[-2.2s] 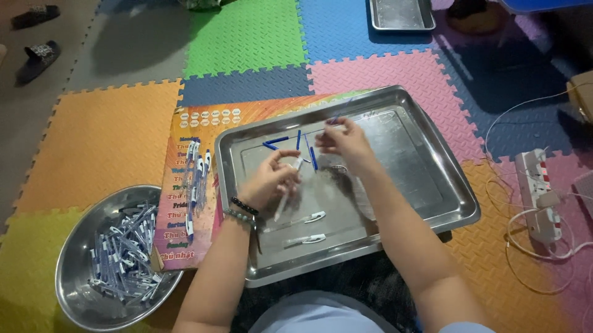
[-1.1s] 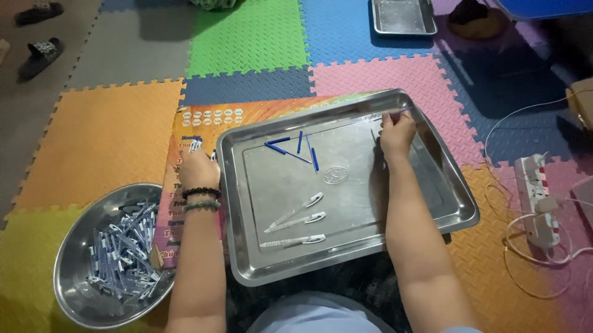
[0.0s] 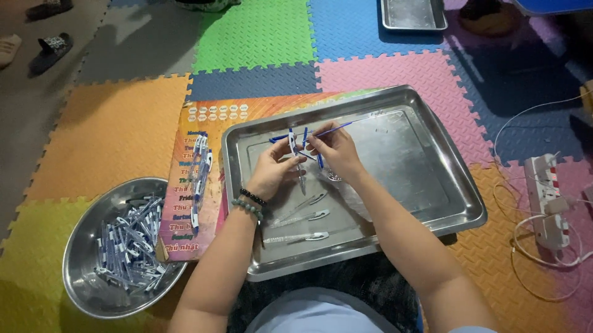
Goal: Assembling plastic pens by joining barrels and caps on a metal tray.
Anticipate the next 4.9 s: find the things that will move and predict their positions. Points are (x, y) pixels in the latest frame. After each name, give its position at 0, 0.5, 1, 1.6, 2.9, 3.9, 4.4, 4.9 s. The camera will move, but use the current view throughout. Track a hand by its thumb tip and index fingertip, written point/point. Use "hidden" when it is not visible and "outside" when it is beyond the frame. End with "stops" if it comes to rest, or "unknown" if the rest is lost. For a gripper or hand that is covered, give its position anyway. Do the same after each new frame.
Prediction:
clear pen barrel with white clip: (296, 159) (296, 160) (298, 161) (303, 165) (295, 176) (278, 164) (276, 165) (292, 183)
thin blue ink refill: (332, 130) (322, 141) (317, 145) (340, 131) (333, 144) (337, 142) (359, 126) (405, 108)
short blue pen plunger: hidden hidden hidden (306, 133) hidden (300, 160) (303, 153) (303, 153)
left hand: (299, 159)/(294, 135) (299, 158)/(294, 136) (303, 156)/(294, 136) (306, 167)/(304, 146) (299, 167)/(297, 157) (284, 153)/(291, 146) (283, 153)/(288, 140) (297, 184)/(296, 178)
right hand: (310, 138)/(315, 135) (300, 151)/(308, 144) (298, 151)/(306, 147) (314, 135)/(315, 137) (305, 148)/(306, 156) (312, 142)/(308, 145) (331, 124)/(331, 128) (393, 107)/(389, 112)

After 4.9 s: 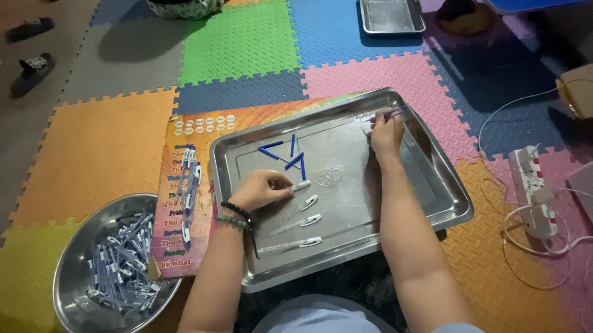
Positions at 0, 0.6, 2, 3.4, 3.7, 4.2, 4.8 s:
clear pen barrel with white clip: hidden hidden (192, 172) (290, 159) (284, 167) stops
thin blue ink refill: (394, 112) (392, 105) (318, 144) (328, 131) (317, 135) (316, 139) (312, 145)
left hand: (290, 192)/(290, 186) (297, 191)/(296, 186) (205, 188)/(197, 185) (280, 149)/(274, 146) (280, 156)/(277, 143) (280, 159)/(282, 145) (283, 159)/(285, 143)
right hand: (382, 112)/(378, 117) (370, 114)/(368, 114) (308, 159)/(309, 153) (302, 146)/(303, 142) (290, 150)/(294, 144) (287, 150)/(293, 145) (286, 155)/(292, 150)

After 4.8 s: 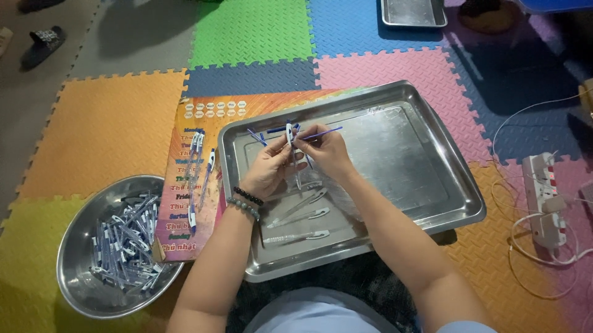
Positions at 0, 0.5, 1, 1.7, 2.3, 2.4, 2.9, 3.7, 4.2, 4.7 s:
clear pen barrel with white clip: (294, 155) (294, 156) (292, 157) (298, 159) (302, 172) (302, 172) (288, 163) (282, 159) (288, 164) (296, 180)
short blue pen plunger: hidden hidden hidden (305, 130) (326, 128) (330, 125) hidden hidden (324, 160) (324, 160)
left hand: (290, 146)/(293, 131) (293, 146)/(293, 130) (293, 147)/(294, 133) (300, 156)/(302, 140) (305, 168)/(310, 154) (305, 166)/(310, 151) (293, 152)/(297, 145) (287, 149)/(290, 145) (294, 153)/(293, 137) (298, 179)/(299, 169)
right hand: (294, 143)/(300, 138) (296, 147)/(301, 141) (297, 147)/(295, 145) (317, 130)/(312, 134) (337, 114)/(331, 115) (342, 113)/(335, 114) (303, 139)/(301, 148) (318, 127)/(308, 134) (340, 116)/(338, 118) (392, 101)/(388, 105)

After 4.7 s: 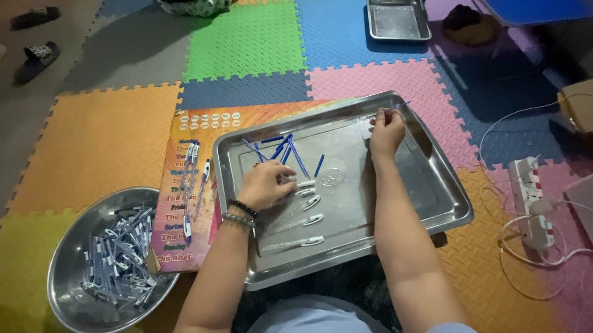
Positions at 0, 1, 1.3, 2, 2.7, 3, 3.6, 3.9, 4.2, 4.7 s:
clear pen barrel with white clip: (188, 166) (185, 156) (243, 132) (289, 159) (286, 164) (285, 164) (287, 165) (284, 167) (283, 162) (279, 156)
thin blue ink refill: hidden hidden hidden (321, 129) (315, 137) (312, 141) (310, 145) (312, 143) (315, 142) (319, 140)
left hand: (292, 186)/(293, 176) (184, 170)/(182, 168) (246, 152)/(242, 134) (297, 177)/(282, 143) (285, 161)/(286, 146) (286, 161)/(287, 147) (287, 162)/(288, 149) (287, 163)/(289, 151) (284, 157)/(287, 145) (281, 157)/(282, 144)
right hand: (382, 109)/(378, 113) (373, 112)/(376, 112) (362, 112)/(366, 113) (304, 137)/(305, 136) (290, 148)/(295, 144) (290, 152)/(295, 147) (290, 153)/(295, 150) (287, 158)/(288, 155) (286, 152)/(287, 152) (295, 145)/(300, 144)

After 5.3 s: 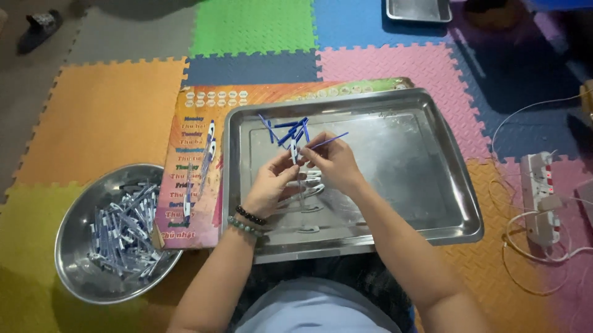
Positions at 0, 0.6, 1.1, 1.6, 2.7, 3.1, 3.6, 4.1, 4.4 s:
clear pen barrel with white clip: (296, 168) (302, 180) (299, 187) (297, 196) (291, 187) (293, 174) stops
clear pen barrel with white clip: (188, 196) (188, 196) (188, 196) (188, 196) (188, 196) (188, 196) (187, 195) (170, 177) (277, 166)
thin blue ink refill: (328, 141) (335, 128) (355, 120) (359, 120) (339, 126) (404, 111) (409, 112) (416, 107) (363, 116)
left hand: (298, 166)/(297, 149) (303, 178)/(306, 161) (302, 183)/(306, 164) (298, 191)/(306, 162) (300, 181)/(302, 169) (295, 185)/(300, 170) (195, 202)/(179, 190) (181, 177)/(172, 164) (261, 144)/(255, 136)
right hand: (301, 150)/(307, 148) (312, 143)/(314, 146) (332, 122)/(333, 129) (340, 118)/(339, 122) (341, 121)/(335, 127) (392, 107)/(398, 110) (401, 109)/(402, 113) (412, 104)/(410, 104) (352, 115)/(354, 116)

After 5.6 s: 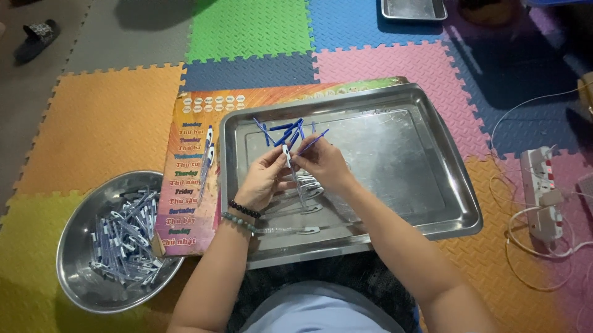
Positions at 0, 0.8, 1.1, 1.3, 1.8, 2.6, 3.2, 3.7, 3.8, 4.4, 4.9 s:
clear pen barrel with white clip: (294, 174) (293, 175) (293, 175) (295, 179) (299, 187) (299, 193) (296, 190) (297, 189) (297, 188) (283, 164) (278, 187)
thin blue ink refill: (314, 142) (310, 147) (323, 139) (333, 131) (320, 131) (364, 119) (349, 115) (338, 111) (329, 115) (332, 122) (335, 129)
short blue pen plunger: hidden hidden hidden hidden hidden (345, 128) (300, 151) (300, 151) (300, 151) hidden hidden
left hand: (283, 155)/(287, 144) (284, 155)/(287, 145) (287, 159)/(286, 147) (294, 162)/(294, 148) (300, 172)/(305, 161) (300, 176)/(305, 161) (298, 171)/(301, 156) (298, 170)/(300, 157) (297, 169)/(301, 157) (287, 159)/(287, 161) (283, 163)/(292, 155)
right hand: (295, 159)/(300, 150) (296, 163)/(299, 155) (294, 163)/(291, 160) (312, 147)/(308, 139) (308, 146)/(311, 151) (359, 115)/(356, 118) (319, 134)/(307, 124) (349, 121)/(345, 113) (335, 127)/(332, 119) (298, 152)/(289, 156) (318, 134)/(315, 130)

